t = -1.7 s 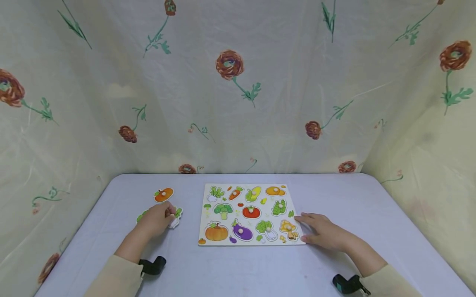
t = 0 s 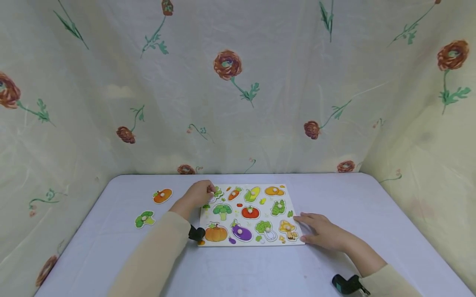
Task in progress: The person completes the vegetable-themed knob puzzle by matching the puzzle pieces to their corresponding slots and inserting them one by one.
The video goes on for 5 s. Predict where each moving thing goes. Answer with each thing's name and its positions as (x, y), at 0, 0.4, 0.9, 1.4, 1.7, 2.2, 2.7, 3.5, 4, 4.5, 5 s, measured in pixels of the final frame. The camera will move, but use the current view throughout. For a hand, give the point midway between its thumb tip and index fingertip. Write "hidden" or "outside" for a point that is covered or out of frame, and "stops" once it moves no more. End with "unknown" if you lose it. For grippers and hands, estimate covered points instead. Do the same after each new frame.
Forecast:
orange pumpkin puzzle piece: (162, 196) (162, 196) (162, 196) (162, 196) (162, 196) (163, 195) (163, 195) (163, 195) (164, 195) (175, 192) (191, 204)
left hand: (225, 190) (226, 191) (225, 191) (223, 190) (214, 186) (190, 186) (178, 190) (179, 192) (179, 192) (189, 188) (205, 201)

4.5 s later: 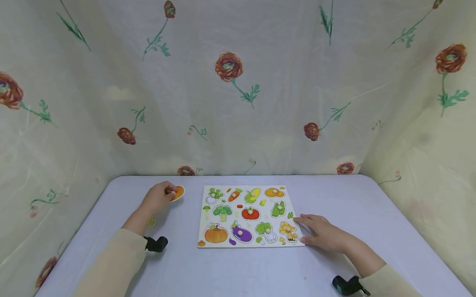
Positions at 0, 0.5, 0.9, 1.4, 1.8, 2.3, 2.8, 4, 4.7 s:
orange pumpkin puzzle piece: (175, 193) (191, 205) (203, 219) (213, 232) stops
left hand: (189, 189) (205, 202) (216, 215) (225, 226) (227, 228) (229, 230) (229, 229) (181, 200) (165, 210)

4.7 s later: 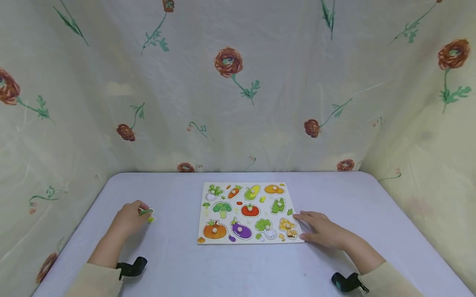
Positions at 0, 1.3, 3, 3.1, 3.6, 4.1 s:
green broccoli puzzle piece: (146, 215) (147, 216) (211, 202) (215, 203) (222, 208) (222, 209)
left hand: (165, 207) (162, 211) (223, 197) (226, 198) (233, 202) (234, 204)

